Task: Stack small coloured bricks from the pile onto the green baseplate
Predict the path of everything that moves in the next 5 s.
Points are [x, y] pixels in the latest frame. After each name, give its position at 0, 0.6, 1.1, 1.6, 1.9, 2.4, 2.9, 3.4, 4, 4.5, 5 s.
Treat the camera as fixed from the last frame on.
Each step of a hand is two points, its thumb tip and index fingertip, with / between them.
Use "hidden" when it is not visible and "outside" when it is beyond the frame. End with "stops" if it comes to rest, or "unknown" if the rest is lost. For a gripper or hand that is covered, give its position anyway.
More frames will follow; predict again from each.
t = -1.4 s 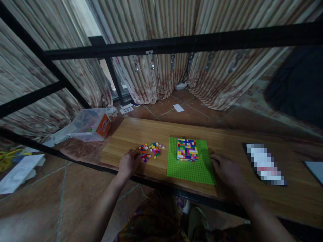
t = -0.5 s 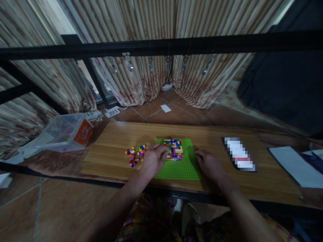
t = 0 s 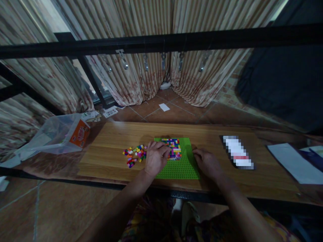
left hand: [169, 151]/[170, 153] [169, 156]/[172, 152] [136, 158]/[140, 154] [130, 157]/[133, 157] [132, 155]/[134, 156] [168, 153]/[170, 153] [167, 151]/[168, 147] [168, 150]/[166, 145] [142, 180]/[144, 179] [130, 171]/[133, 166] [134, 165]/[136, 159]
right hand: [196, 155]/[191, 154] [196, 155]/[192, 154] [196, 157]/[192, 155] [196, 156]/[193, 155] [195, 156]/[192, 155] [196, 156]/[192, 154] [196, 155]/[191, 154] [196, 156]/[192, 155] [186, 158]/[183, 155] [139, 157]/[139, 153] [137, 158]/[138, 157]

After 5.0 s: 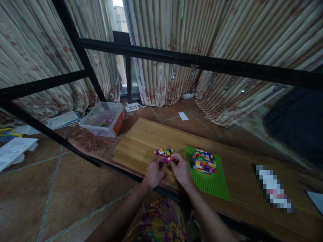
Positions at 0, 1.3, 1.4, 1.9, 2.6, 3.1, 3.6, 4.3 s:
small pink brick: [167, 161] [168, 170] [168, 171] [162, 166] [161, 166] [162, 166] [163, 166] [182, 169]
small light-coloured brick: hidden hidden hidden hidden [177, 158] [213, 169] stops
left hand: [165, 165]/[168, 160] [172, 171]/[169, 173] [172, 173]/[170, 173] [166, 168]/[164, 163] [164, 167]/[163, 167] [166, 168]/[164, 167] [165, 168]/[164, 166] [183, 171]/[183, 169]
right hand: [169, 160]/[170, 159] [169, 168]/[166, 170] [169, 168]/[166, 171] [173, 157]/[171, 156] [178, 160]/[174, 161] [215, 171]/[211, 170] [213, 168]/[214, 167] [215, 169]/[217, 168]

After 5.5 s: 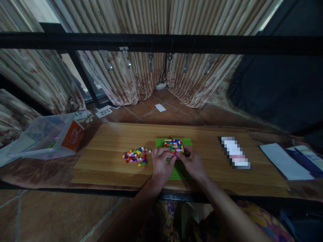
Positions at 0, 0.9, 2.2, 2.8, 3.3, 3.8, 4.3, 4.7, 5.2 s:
small orange brick: hidden hidden hidden [164, 154] [174, 151] [174, 152] hidden hidden hidden
left hand: [175, 157]/[175, 157] [140, 168]/[144, 162] [144, 153]/[147, 153] [164, 155]/[168, 153] [174, 154]/[177, 153] [171, 159]/[177, 151] [170, 161]/[177, 152] [168, 165]/[176, 151] [167, 164]/[176, 155]

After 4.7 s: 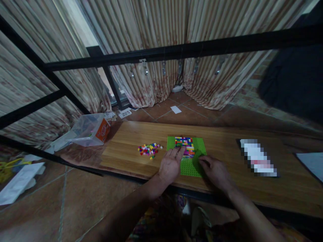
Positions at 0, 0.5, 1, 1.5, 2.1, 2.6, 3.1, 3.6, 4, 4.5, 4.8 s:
left hand: [177, 160]/[185, 148] [176, 159]/[185, 151] [163, 157]/[168, 149] [156, 152]/[159, 149] [180, 151]/[182, 150] [180, 151]/[182, 153] [179, 149]/[180, 150] [181, 148]/[179, 149] [181, 149]/[179, 151] [153, 160]/[152, 157] [152, 158]/[154, 157]

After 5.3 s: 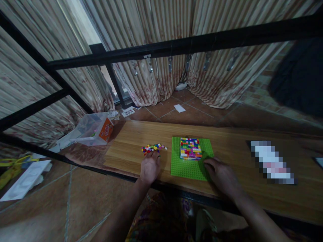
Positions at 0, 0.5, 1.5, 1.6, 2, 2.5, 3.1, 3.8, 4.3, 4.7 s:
small red brick: hidden [164, 158] [187, 153] [186, 153] [185, 151] [185, 153] hidden hidden hidden hidden
small white brick: hidden [166, 148] [166, 148] [166, 148] [166, 148] [166, 148] [166, 148] [178, 151] [184, 152] [184, 152]
left hand: [158, 158]/[160, 156] [168, 158]/[169, 159] [186, 156]/[189, 152] [185, 156]/[188, 152] [186, 151]/[186, 149] [188, 152]/[188, 154] [164, 150]/[168, 148] [180, 149]/[182, 150] [185, 149]/[187, 149] [184, 149]/[185, 149]

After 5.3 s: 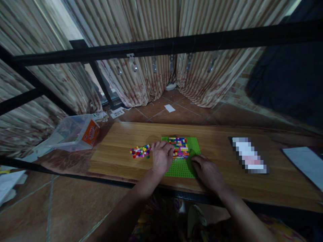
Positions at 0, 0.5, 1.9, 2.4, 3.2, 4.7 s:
left hand: [173, 148]/[174, 151] [173, 155]/[176, 151] [166, 150]/[169, 151] [169, 150]/[172, 150] [171, 149]/[173, 147] [172, 148]/[170, 147]

